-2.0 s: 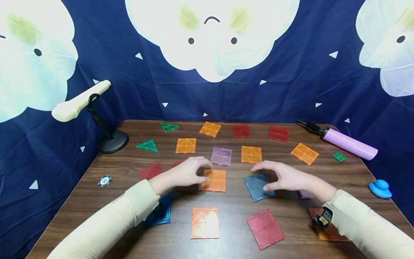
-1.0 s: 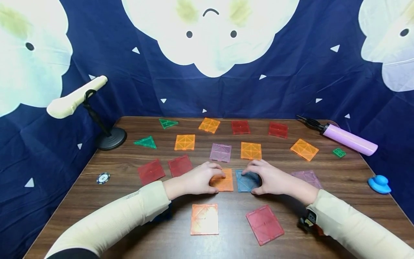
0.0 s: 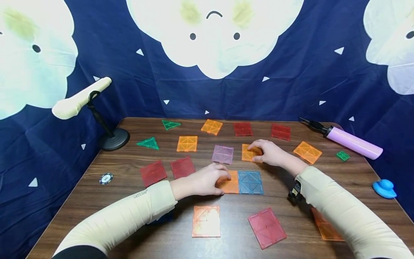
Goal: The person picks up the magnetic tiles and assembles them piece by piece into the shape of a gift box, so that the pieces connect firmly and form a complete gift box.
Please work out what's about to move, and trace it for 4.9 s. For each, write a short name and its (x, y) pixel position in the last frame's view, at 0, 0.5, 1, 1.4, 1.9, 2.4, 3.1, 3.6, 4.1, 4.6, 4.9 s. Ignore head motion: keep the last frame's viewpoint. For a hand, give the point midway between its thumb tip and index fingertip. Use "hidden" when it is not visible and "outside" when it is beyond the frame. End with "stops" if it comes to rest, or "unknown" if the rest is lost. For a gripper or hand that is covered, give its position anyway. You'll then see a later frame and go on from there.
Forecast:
orange square tile: (252, 153) (247, 162) (246, 162) (246, 163) (245, 162) stops
orange square tile: (307, 153) (307, 153) (307, 153) (307, 153) (307, 153) (307, 153) (307, 153) (306, 151) (292, 154) (267, 160) (264, 160)
left hand: (222, 187) (222, 186) (222, 184) (218, 159) (218, 159) (219, 163) (226, 179) stops
right hand: (245, 155) (240, 164) (240, 168) (241, 181) (239, 181) (237, 179) (252, 169) (298, 147) (284, 155) (260, 163) (256, 162)

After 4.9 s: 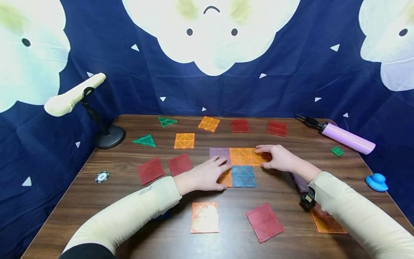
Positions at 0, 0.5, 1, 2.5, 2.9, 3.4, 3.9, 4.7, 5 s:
purple square tile: (303, 183) (303, 183) (307, 182) (265, 177) (266, 177) (263, 176) stops
red square tile: (180, 165) (180, 165) (180, 165) (180, 165) (183, 165) (192, 174) (196, 175) stops
orange square tile: (184, 141) (184, 141) (184, 141) (184, 141) (184, 141) (184, 141) (184, 141) (189, 145) (193, 151)
left hand: (225, 176) (224, 177) (225, 177) (219, 174) (182, 167) (191, 176) (194, 179) (188, 153) (191, 160)
right hand: (254, 158) (265, 160) (294, 177) (253, 180) (251, 178) (247, 177) stops

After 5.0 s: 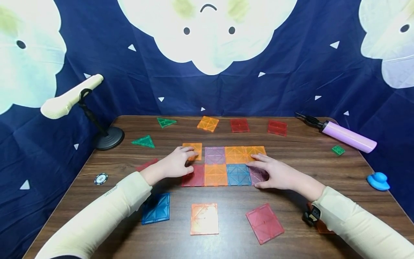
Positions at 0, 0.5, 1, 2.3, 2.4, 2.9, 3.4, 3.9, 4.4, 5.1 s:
red square tile: (239, 125) (239, 125) (239, 125) (233, 137) (232, 138) hidden hidden hidden hidden (234, 139)
orange square tile: (208, 124) (208, 124) (208, 124) (208, 124) (208, 124) (208, 124) (209, 127) (212, 134) (215, 139) (215, 139)
left hand: (190, 161) (192, 165) (201, 173) stops
right hand: (246, 175) (246, 175) (243, 160) (230, 145) (230, 146) (217, 136) (214, 136) (213, 140) (218, 145) (246, 168)

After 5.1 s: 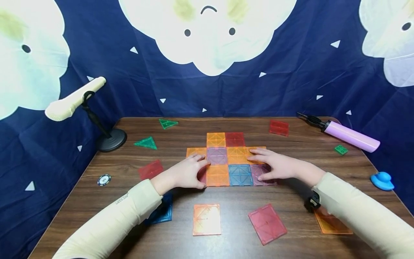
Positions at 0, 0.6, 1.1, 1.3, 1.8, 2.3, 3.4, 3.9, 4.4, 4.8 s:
red square tile: (268, 224) (268, 224) (268, 224) (268, 224) (248, 204) (244, 194) stops
orange square tile: (207, 219) (207, 219) (207, 219) (207, 219) (207, 219) (207, 219) (206, 220) (215, 201) (219, 194) (227, 197)
left hand: (203, 174) (205, 170) (258, 225) (258, 241) (244, 213) (237, 202) (204, 225) (212, 206) (216, 200) (230, 195)
right hand: (248, 168) (253, 171) (253, 170) (253, 170) (253, 170) (253, 171) (252, 171) (252, 171) (253, 171) (256, 159)

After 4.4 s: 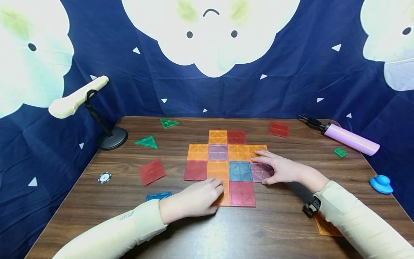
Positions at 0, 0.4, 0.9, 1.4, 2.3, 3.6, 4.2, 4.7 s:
orange square tile: (258, 153) (258, 153) (259, 153) (259, 149) (251, 147) stops
purple square tile: (263, 172) (263, 172) (263, 172) (263, 169) (256, 167) stops
red square tile: (195, 170) (195, 170) (195, 170) (195, 170) (195, 170) (196, 170) (197, 167) (204, 166)
orange square tile: (198, 152) (198, 152) (198, 152) (198, 152) (198, 152) (198, 152) (200, 148) (206, 145)
red square tile: (242, 194) (242, 194) (242, 194) (243, 188) (246, 178) stops
orange square tile: (218, 194) (226, 197) hidden hidden (214, 174) (218, 177) stops
left hand: (215, 200) (229, 195) (229, 195) (231, 189) (234, 180) (184, 154) (185, 152) (197, 152)
right hand: (252, 171) (256, 160) (264, 155) (265, 150) (250, 150) stops

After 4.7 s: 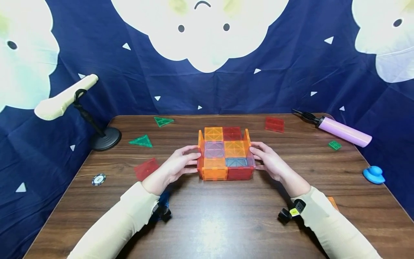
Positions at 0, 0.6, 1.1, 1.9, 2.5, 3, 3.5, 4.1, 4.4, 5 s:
orange square tile: (215, 165) (214, 165) (212, 163) (209, 155) (210, 155) (213, 153) stops
blue square tile: (237, 163) (236, 164) (234, 166) (214, 171) stops
orange square tile: (235, 149) (234, 149) (236, 151) (235, 165) stops
purple square tile: (214, 150) (213, 150) (216, 147) (228, 150) (228, 151) (233, 152) stops
orange square tile: (246, 143) (246, 143) (249, 147) (242, 174) (242, 174) (239, 177) stops
purple square tile: (252, 163) (251, 163) (247, 169) (218, 181) (218, 181) (213, 178) stops
red square tile: (201, 164) (202, 163) (200, 155) (205, 140) (205, 140) (211, 138) stops
orange square tile: (201, 143) (202, 144) (205, 138) (224, 135) (224, 136) (232, 137) stops
red square tile: (232, 134) (232, 134) (239, 135) (253, 159) (256, 162) (258, 170) (259, 167) (251, 163) stops
orange square tile: (213, 134) (213, 134) (220, 133) (247, 145) (247, 146) (253, 150) (253, 147) (247, 144) stops
red square tile: (240, 173) (240, 174) (233, 175) (202, 172) (203, 174) (200, 167) stops
orange square tile: (215, 174) (215, 174) (209, 170) (197, 152) (197, 150) (200, 146) stops
left hand: (193, 151) (197, 162) (192, 158) (187, 139) (193, 156) (195, 152) stops
right hand: (245, 146) (246, 133) (247, 135) (251, 161) (255, 146) (263, 155) (262, 151) (248, 149) (246, 148) (270, 128)

